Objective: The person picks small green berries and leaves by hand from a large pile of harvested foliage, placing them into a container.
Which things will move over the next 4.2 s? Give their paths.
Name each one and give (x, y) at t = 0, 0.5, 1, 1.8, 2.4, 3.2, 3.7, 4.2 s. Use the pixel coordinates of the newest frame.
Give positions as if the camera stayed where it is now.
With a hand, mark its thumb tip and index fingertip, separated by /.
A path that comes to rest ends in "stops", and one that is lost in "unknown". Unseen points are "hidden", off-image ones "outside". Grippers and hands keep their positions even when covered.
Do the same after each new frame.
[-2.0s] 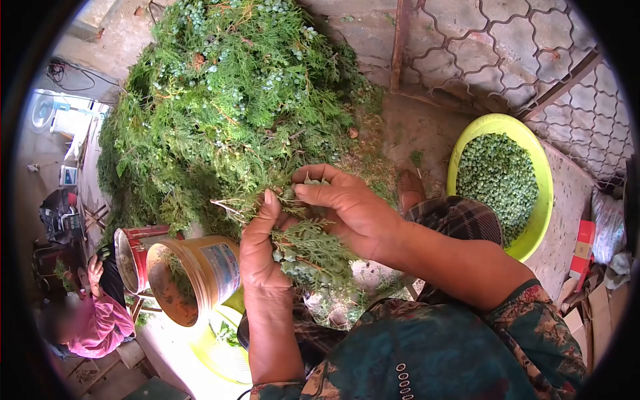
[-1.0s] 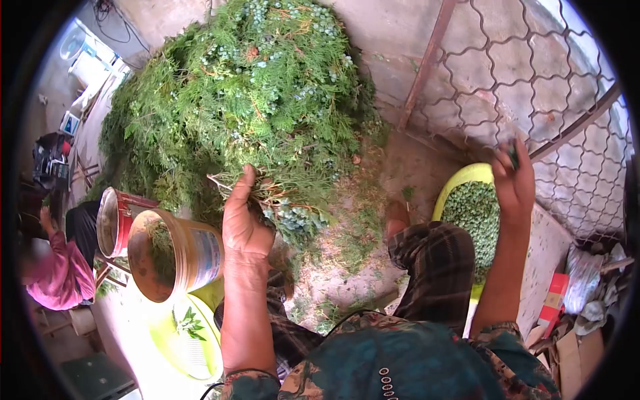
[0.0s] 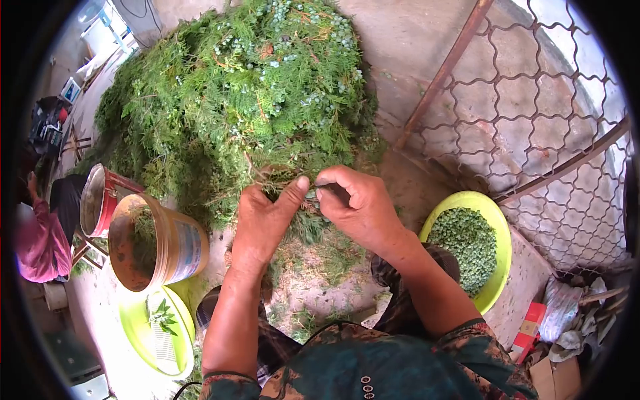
leafy cypress sprig: (295, 203) (303, 209) (299, 203) (299, 182) (313, 175) (306, 176) (308, 175) (301, 175)
left hand: (298, 181)/(290, 189) (293, 182)/(295, 179) (291, 177)/(290, 178) (309, 186)/(288, 168) (302, 182)/(281, 165) (300, 184)/(278, 165) (302, 182)/(283, 168) (295, 183)/(277, 160)
right hand: (320, 196)/(322, 185) (395, 137)/(385, 139) (362, 156)/(354, 153) (329, 187)/(331, 185) (368, 159)/(366, 156) (339, 172)/(344, 159) (344, 169)/(349, 154) (335, 182)/(340, 172)

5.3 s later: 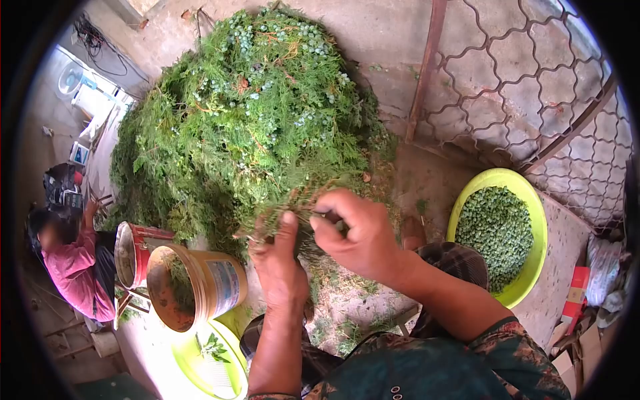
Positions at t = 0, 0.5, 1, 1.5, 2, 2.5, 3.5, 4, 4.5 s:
leafy cypress sprig: (293, 212) (290, 213) (290, 242) (301, 226) (292, 212) (302, 206) (300, 223) (292, 225) (279, 240)
left hand: (288, 215)/(282, 210) (282, 221)/(274, 210) (294, 253)/(299, 255) (278, 220)/(273, 202) (249, 212)/(249, 198) (266, 225)/(268, 211) (271, 232)/(258, 213) (272, 237)/(264, 196) (244, 214)/(256, 207)
right hand: (322, 217)/(326, 209) (322, 206)/(322, 205) (342, 194)/(341, 183) (316, 246)/(310, 222) (319, 237)/(319, 225) (314, 250)/(303, 226) (331, 228)/(327, 198) (325, 233)/(325, 220) (301, 232)/(306, 218)

